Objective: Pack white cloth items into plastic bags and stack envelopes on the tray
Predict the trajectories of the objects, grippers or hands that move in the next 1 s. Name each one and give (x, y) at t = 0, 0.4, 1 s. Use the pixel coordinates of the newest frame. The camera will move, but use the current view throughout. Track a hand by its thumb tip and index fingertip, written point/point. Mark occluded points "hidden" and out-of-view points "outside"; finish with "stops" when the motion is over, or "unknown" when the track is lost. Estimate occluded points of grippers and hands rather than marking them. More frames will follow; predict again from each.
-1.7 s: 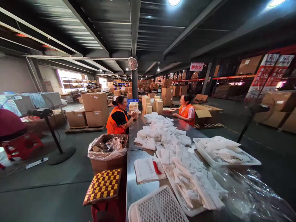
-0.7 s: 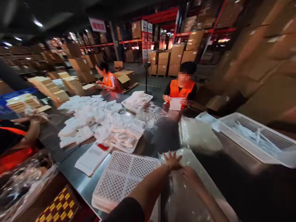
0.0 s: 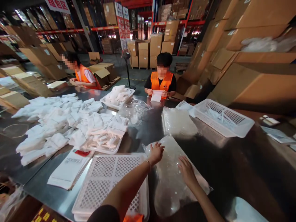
right hand: (180, 164)/(176, 158) (167, 156)/(163, 155) (165, 155)/(163, 158)

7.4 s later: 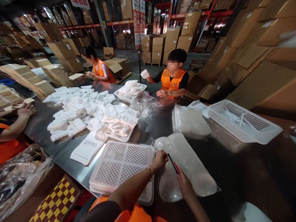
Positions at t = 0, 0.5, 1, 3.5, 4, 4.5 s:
red utility knife: (175, 165) (178, 167) (182, 169) (99, 133) (93, 137) (93, 137)
large clear plastic bag of translucent discs: (184, 168) (185, 168) (185, 169) hidden (154, 142) (179, 166)
left hand: (166, 158)/(167, 160) (167, 162)/(167, 160) (166, 164)/(167, 162) (96, 140)/(94, 142) (112, 147)/(110, 155) (157, 172)/(158, 171)

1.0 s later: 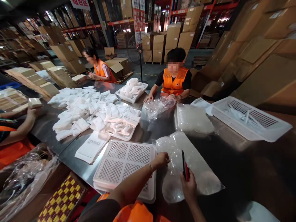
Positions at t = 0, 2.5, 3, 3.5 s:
red utility knife: (185, 167) (102, 132) (97, 136) (97, 136)
large clear plastic bag of translucent discs: (187, 166) hidden (156, 140) (182, 164)
left hand: (169, 162)/(169, 160) (99, 139)/(97, 141) (115, 145)/(113, 153) (160, 170)/(161, 169)

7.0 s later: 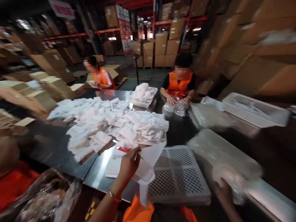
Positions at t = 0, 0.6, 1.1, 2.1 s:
white printed pouch: (148, 163) (168, 168) (170, 167) (171, 164)
wrapped stack of translucent discs: (228, 179) (228, 191) (225, 188) (228, 185)
left hand: (137, 154)/(142, 150) (158, 176)/(165, 170) (165, 180)/(168, 179) (163, 178)/(169, 174)
right hand: (217, 180)/(221, 175) (228, 182)/(229, 180) (223, 189)/(219, 178) (225, 182)/(222, 172)

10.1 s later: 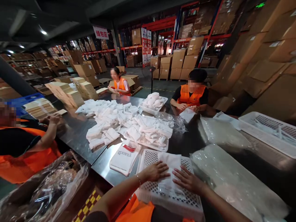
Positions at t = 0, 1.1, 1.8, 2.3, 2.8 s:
white printed pouch: (169, 173) (164, 158) (172, 170) stops
left hand: (163, 178)/(170, 175) (160, 180)/(165, 185) (160, 180)/(165, 175) (158, 161)/(159, 168) (158, 159)/(160, 165)

